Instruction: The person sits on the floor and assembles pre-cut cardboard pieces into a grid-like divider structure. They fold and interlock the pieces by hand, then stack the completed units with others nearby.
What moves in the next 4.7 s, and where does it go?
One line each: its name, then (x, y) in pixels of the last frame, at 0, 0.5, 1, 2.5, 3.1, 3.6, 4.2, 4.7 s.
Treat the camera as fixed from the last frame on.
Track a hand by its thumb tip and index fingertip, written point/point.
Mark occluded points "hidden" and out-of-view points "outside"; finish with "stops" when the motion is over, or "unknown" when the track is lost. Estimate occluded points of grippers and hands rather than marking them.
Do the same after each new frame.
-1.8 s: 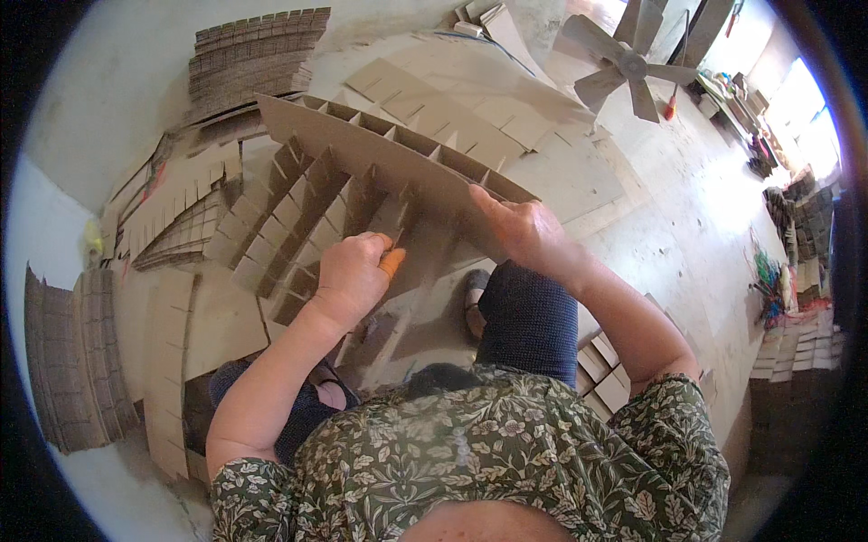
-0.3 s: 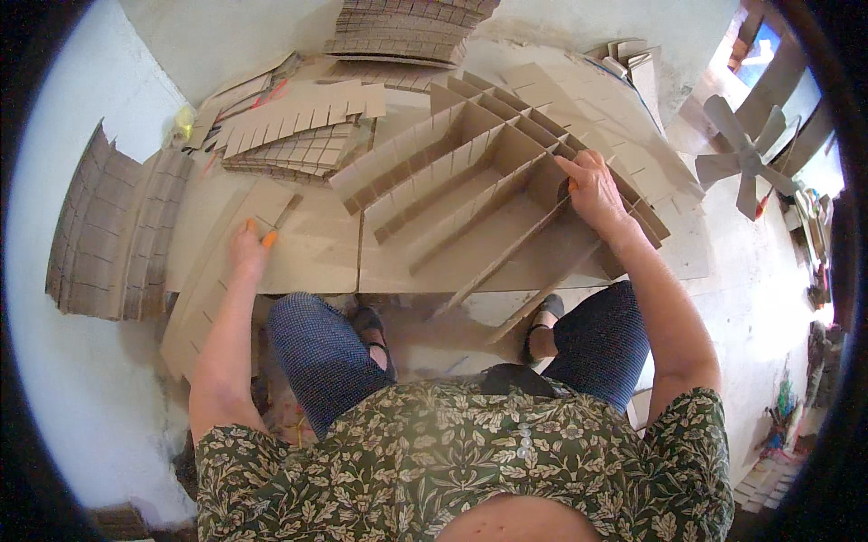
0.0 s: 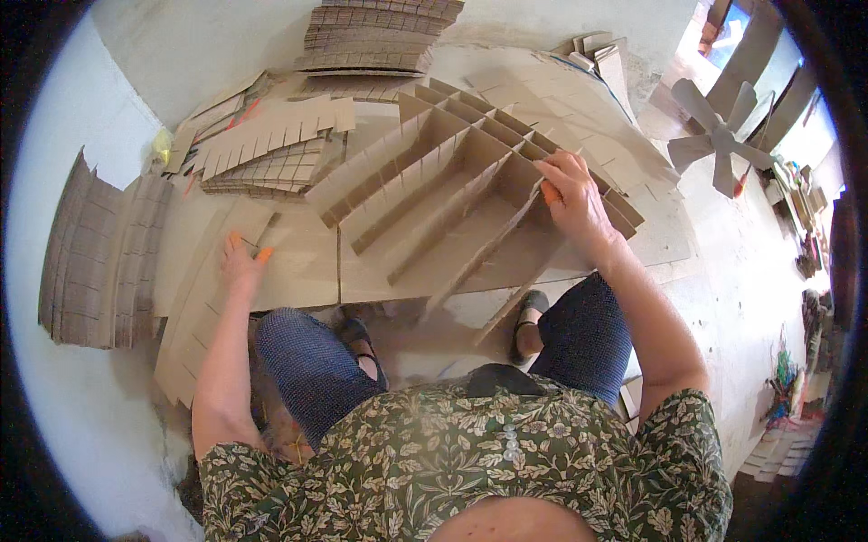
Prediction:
cardboard divider grid: (468, 190) (474, 186) (473, 192) (472, 211) (468, 208) (477, 209) (487, 188) (490, 183)
slotted cardboard strip: (206, 295) (234, 288) (229, 287) (550, 171) (520, 170) (531, 173) (516, 187) (518, 188)
slotted cardboard strip: hidden hidden hidden (259, 280) (259, 280) (259, 280) (248, 282) (240, 275)
left hand: (256, 244)/(242, 239) (303, 242)/(293, 228) (277, 223)/(280, 221) (378, 285)/(382, 277) (380, 284)/(386, 275) (383, 284)/(387, 274) (322, 245)/(311, 226) (280, 223)/(277, 211)
right hand: (553, 186)/(542, 165) (554, 229)/(550, 213) (547, 245)/(541, 232) (635, 233)/(635, 223) (604, 233)/(604, 224) (602, 242)/(601, 209) (603, 251)/(594, 222) (586, 235)/(592, 213)

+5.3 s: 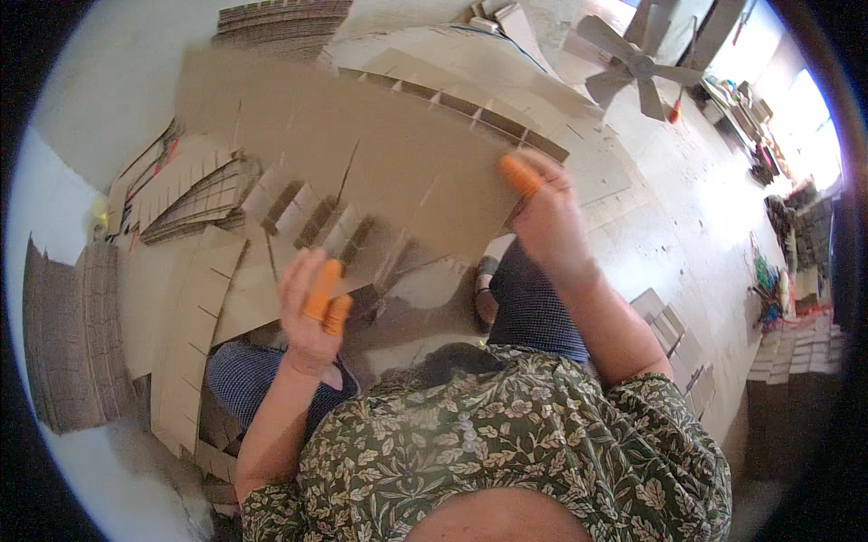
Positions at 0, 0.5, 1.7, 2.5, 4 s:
cardboard divider grid: (353, 224) (388, 191) (400, 181) (400, 182) (407, 177)
slotted cardboard strip: (353, 149) (455, 121) (422, 141) (418, 154) (421, 155)
left hand: (341, 290)/(332, 265) (327, 276)/(325, 256) (307, 274)/(307, 257) (313, 271)/(306, 250) (392, 299)/(383, 293)
right hand: (504, 171)/(490, 166) (565, 189)/(565, 179) (528, 206)/(527, 196) (523, 214)/(500, 177) (518, 224)/(499, 184)

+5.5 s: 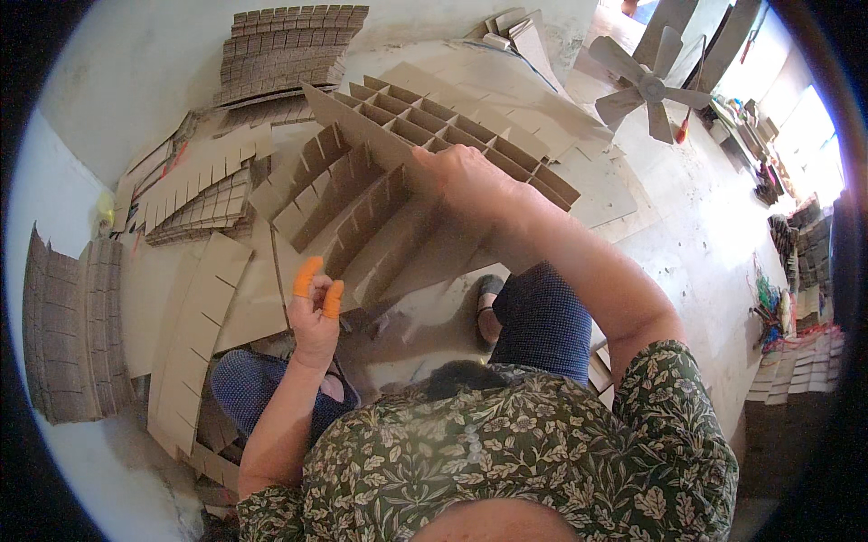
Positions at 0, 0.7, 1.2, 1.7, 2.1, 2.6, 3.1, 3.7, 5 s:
slotted cardboard strip: (404, 165) (395, 161) (401, 163) (414, 178) (412, 160) (411, 177) (418, 186) hidden hidden
slotted cardboard strip: (201, 336) (201, 336) (201, 336) (201, 336) (201, 336) (187, 349) (182, 353) (259, 303) (420, 160)
left hand: (339, 287)/(320, 261) (336, 284)/(328, 267) (339, 285)/(332, 264) (338, 286)/(328, 265) (282, 286)/(267, 266) (237, 292)/(217, 285) (218, 307)/(208, 301) (307, 315)/(292, 299) (343, 296)/(345, 284)
right hand: (441, 176)/(422, 161) (438, 171)/(418, 153) (435, 169)/(425, 157) (436, 183)/(427, 171) (443, 174)/(427, 158) (438, 205)/(423, 191) (446, 259)/(430, 245) (391, 268)/(377, 262) (525, 217)/(521, 209)

